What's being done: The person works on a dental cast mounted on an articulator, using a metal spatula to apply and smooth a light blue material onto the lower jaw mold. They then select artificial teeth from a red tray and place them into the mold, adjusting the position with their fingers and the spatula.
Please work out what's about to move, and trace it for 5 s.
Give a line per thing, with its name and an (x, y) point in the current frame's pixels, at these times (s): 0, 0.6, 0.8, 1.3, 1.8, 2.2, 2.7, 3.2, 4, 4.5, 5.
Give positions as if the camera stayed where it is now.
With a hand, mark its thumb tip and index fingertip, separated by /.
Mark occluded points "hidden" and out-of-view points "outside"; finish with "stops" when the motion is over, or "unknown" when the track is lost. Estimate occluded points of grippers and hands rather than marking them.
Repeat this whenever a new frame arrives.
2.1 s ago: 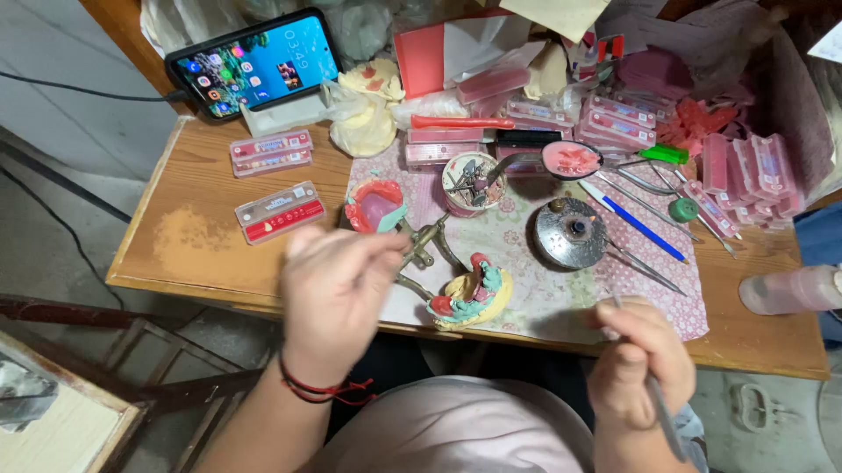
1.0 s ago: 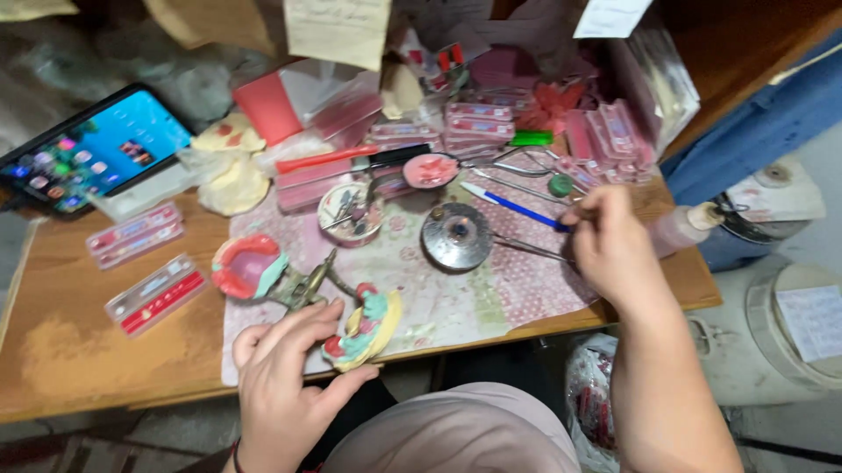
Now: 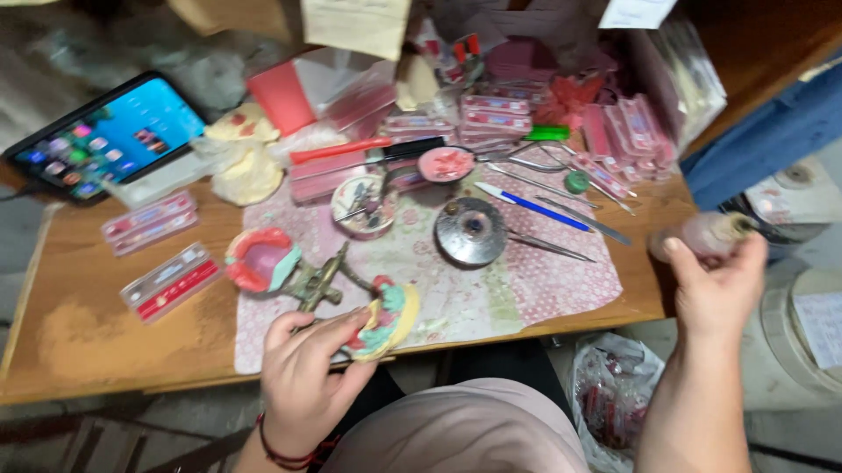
articulator with dental casts: (320, 286) (339, 284) (337, 285) (335, 286) (328, 288) (322, 286) (323, 284) (320, 287) (315, 287) stops
flat-handled metal scalpel: (584, 219) (584, 219) (584, 219) (584, 219) (584, 219) (584, 219) (574, 214) (588, 214) (478, 343) (459, 370) (464, 397)
plastic alcohol torch bottle: (704, 238) (485, 353) (484, 352) (478, 351) (626, 272) (706, 239) (666, 246) stops
left hand: (376, 347)/(360, 320) (388, 338)/(391, 327) (385, 336)/(389, 327) (385, 337)/(388, 326) (384, 355)/(377, 328) (377, 350)/(359, 321) (380, 344)/(362, 320) (394, 357)/(356, 316) (399, 346)/(373, 310) (392, 346)/(376, 312) (393, 344)/(378, 315)
right hand: (672, 240)/(719, 231) (471, 390)/(483, 325) (470, 385)/(483, 324) (458, 376)/(480, 320) (609, 291)/(659, 255) (691, 246)/(724, 228) (607, 229)/(598, 220) (611, 228)/(600, 225) (460, 339)/(455, 320) (423, 351)/(421, 344) (422, 367)/(413, 360)

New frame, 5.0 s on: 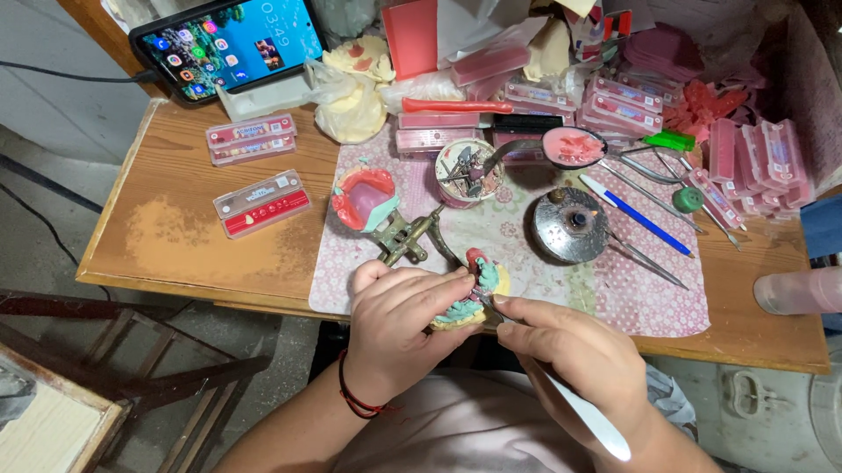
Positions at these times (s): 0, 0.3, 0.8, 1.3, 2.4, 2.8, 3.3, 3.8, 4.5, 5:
flat-handled metal scalpel: (566, 392) (569, 382) (599, 374) (572, 348) (563, 368) (565, 365) (568, 354) (572, 377) (542, 388) (589, 380)
right hand: (511, 348)/(504, 339) (509, 340)/(507, 332) (537, 342)/(536, 335) (513, 322)/(545, 330) (496, 321)/(527, 348) (496, 322)/(529, 348) (506, 325)/(537, 340) (513, 336)/(541, 354) (506, 372)/(494, 336) (556, 340)/(533, 332)

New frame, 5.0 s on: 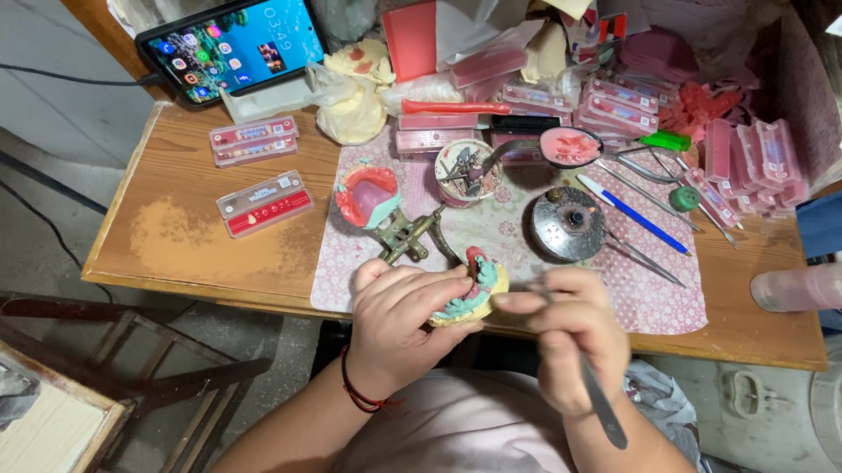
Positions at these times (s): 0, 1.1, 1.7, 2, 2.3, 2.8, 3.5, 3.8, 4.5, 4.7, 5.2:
articulator with dental casts: (412, 238) (410, 240) (413, 239) (411, 237) (410, 238) (390, 210) stops
flat-handled metal scalpel: (584, 371) (529, 332) (519, 349) (554, 326) (584, 322) (682, 262) (677, 272) stops
left hand: (484, 323)/(469, 286) (479, 313)/(432, 287) (474, 312)/(435, 288) (480, 316)/(449, 281) (450, 308)/(448, 282) (441, 282)/(413, 253) (354, 288)/(357, 272) (395, 302)/(373, 258) (451, 362)/(464, 348) (696, 468)/(698, 460) outside
right hand: (552, 335)/(530, 328) (488, 315)/(507, 312) (476, 315)/(511, 331) (522, 297)/(557, 311) (572, 289)/(580, 295) (682, 273)/(699, 260) (488, 332)/(490, 277) (502, 337)/(495, 304) (778, 418)/(792, 394) (777, 462)/(770, 450) outside

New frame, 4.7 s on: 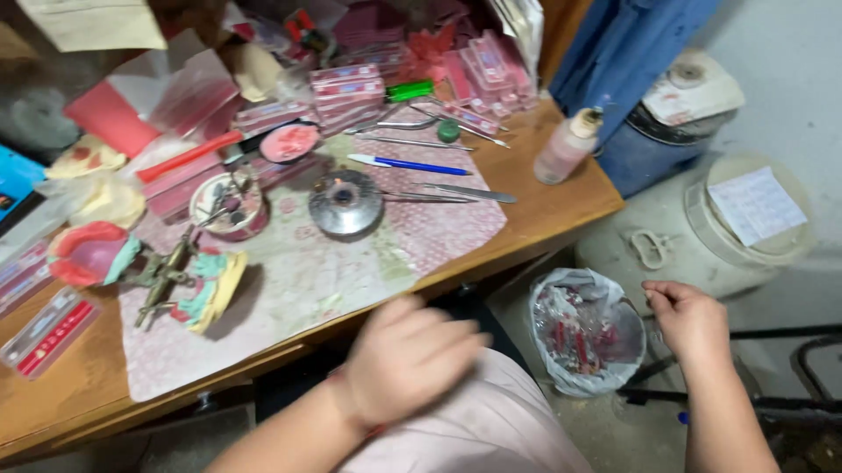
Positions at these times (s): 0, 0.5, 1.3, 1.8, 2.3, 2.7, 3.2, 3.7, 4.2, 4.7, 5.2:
articulator with dental casts: (166, 279) (166, 279) (166, 279) (160, 276) (183, 277) (185, 275) (200, 301) (215, 313) (215, 317) (205, 311) (212, 305)
left hand: (479, 352)/(480, 344) (639, 352)/(638, 354) (269, 394)/(272, 367) (106, 298)/outside (149, 269)/(33, 234) (144, 263)/(76, 235) (159, 281)/(116, 237) (143, 295)/(155, 265) (141, 296)/(158, 269) (140, 294)/(153, 265) (147, 293)/(145, 252)
right hand: (652, 294)/(646, 287) (671, 339)/(665, 333) (379, 278)/(365, 260) (246, 300)/(241, 261) (252, 317)/(259, 275) (243, 322)/(245, 254) (248, 346)/(240, 252) (263, 355)/(250, 265) (268, 357)/(249, 267) (248, 340)/(233, 259) (249, 335)/(238, 246)

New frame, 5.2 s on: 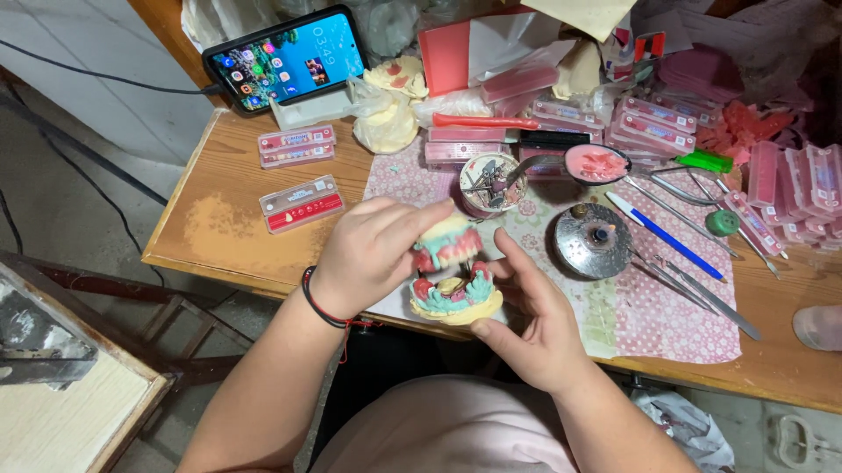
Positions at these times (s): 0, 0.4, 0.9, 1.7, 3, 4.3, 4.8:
articulator with dental casts: (453, 273) (450, 251) (437, 244) stops
red tray case of artificial teeth: (296, 139) (296, 139) (296, 139) (283, 233) (278, 254) (287, 251) (293, 240)
left hand: (417, 234)/(449, 205) (436, 237)/(419, 163) (393, 242)/(379, 188) (266, 250)/(256, 234) (285, 279)/(271, 236) (283, 274)/(269, 257) (289, 264)/(270, 245)
right hand: (477, 324)/(501, 235) (479, 325)/(500, 238) (524, 302)/(534, 285) (412, 442)/(408, 414) (304, 233)/(305, 230) (323, 278)/(309, 255) (332, 275)/(315, 245)

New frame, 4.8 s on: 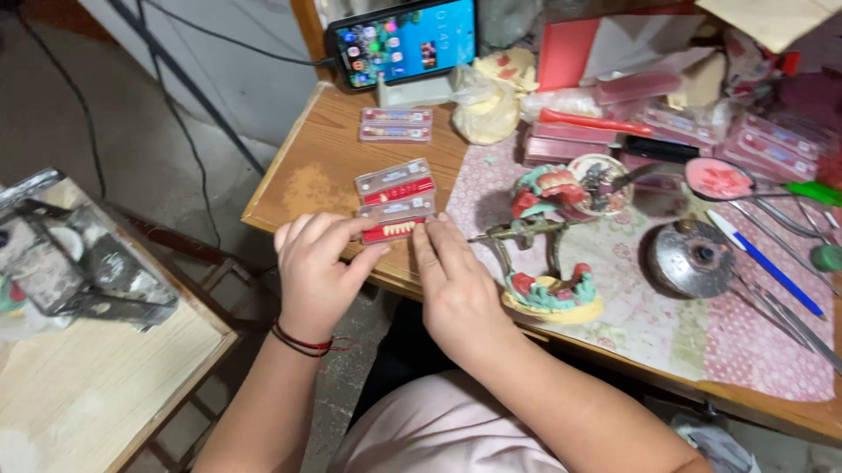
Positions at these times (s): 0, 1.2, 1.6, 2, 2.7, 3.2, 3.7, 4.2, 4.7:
red tray case of artificial teeth: (396, 221) (413, 222) (416, 222) (419, 219) (426, 215) (418, 219) stops
thin metal wax spatula: (771, 313) (771, 313) (771, 313) (771, 313) (771, 313) (771, 313) (769, 297) outside (841, 242)
left hand: (388, 244)/(375, 223) (401, 242)/(398, 231) (401, 240)/(396, 230) (403, 243)/(398, 231) (407, 243)/(402, 237) (461, 258)/(448, 262) (473, 250)/(454, 252) (504, 272)/(481, 279) (575, 346)/(566, 261)
right hand: (430, 261)/(417, 229) (432, 267)/(420, 235) (430, 267)/(421, 235) (430, 267)/(420, 233) (427, 271)/(427, 233) (643, 352)/(631, 350) (816, 334)/(788, 312) outside outside/(826, 227)

